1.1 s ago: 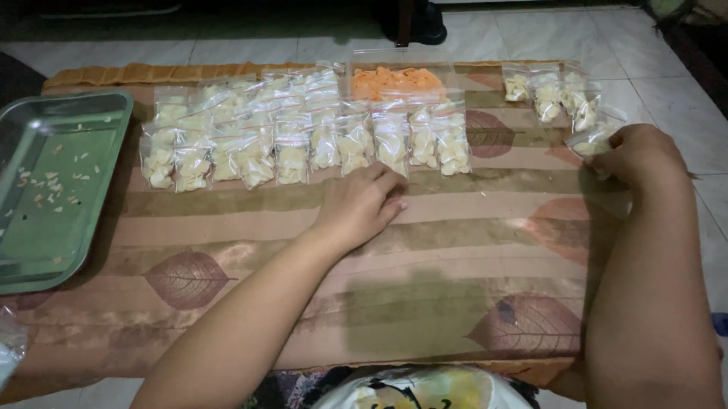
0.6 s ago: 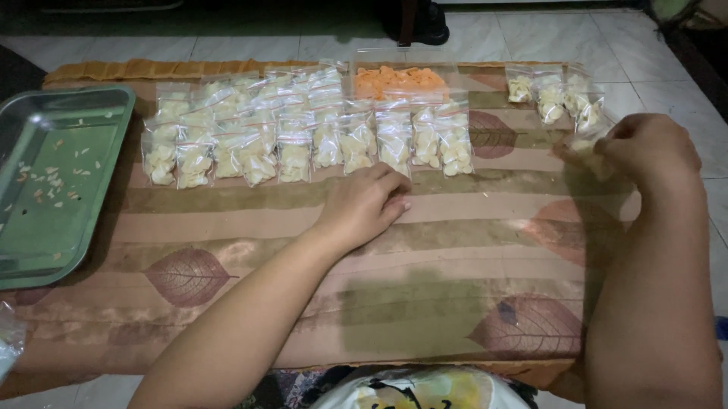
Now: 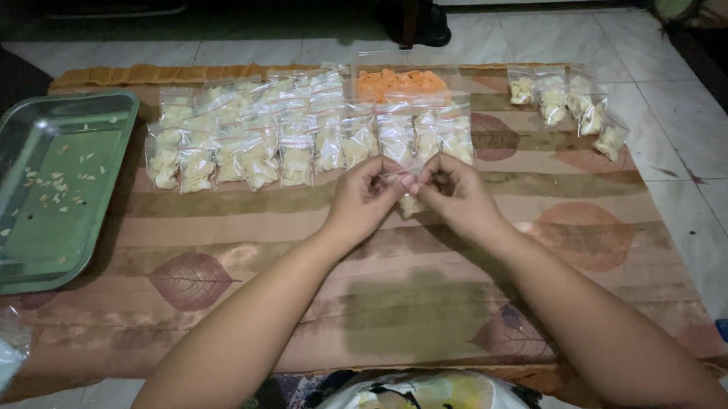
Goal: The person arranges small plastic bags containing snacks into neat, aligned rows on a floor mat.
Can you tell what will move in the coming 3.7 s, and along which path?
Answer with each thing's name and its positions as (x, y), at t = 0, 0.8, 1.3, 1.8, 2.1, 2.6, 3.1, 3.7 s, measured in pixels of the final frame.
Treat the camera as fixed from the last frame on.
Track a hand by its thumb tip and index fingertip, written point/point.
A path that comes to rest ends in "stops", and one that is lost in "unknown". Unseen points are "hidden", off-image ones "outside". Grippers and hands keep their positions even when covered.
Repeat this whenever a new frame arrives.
small clear zip bag of pale snacks: (409, 198) (403, 187) (408, 184) (404, 179) (404, 178) (405, 184) stops
left hand: (411, 182)/(406, 175) (399, 167)/(395, 166) (404, 171)/(401, 169) (412, 180)/(403, 175) (413, 184)/(401, 180) (409, 180)/(398, 177) (407, 180)/(398, 176) (403, 172)/(399, 173)
right hand: (417, 187)/(420, 179) (399, 207)/(401, 194) (393, 198)/(394, 191) (402, 197)/(402, 195) (400, 200)/(400, 192) (394, 196)/(398, 189) (397, 196)/(397, 192) (400, 191)/(406, 191)

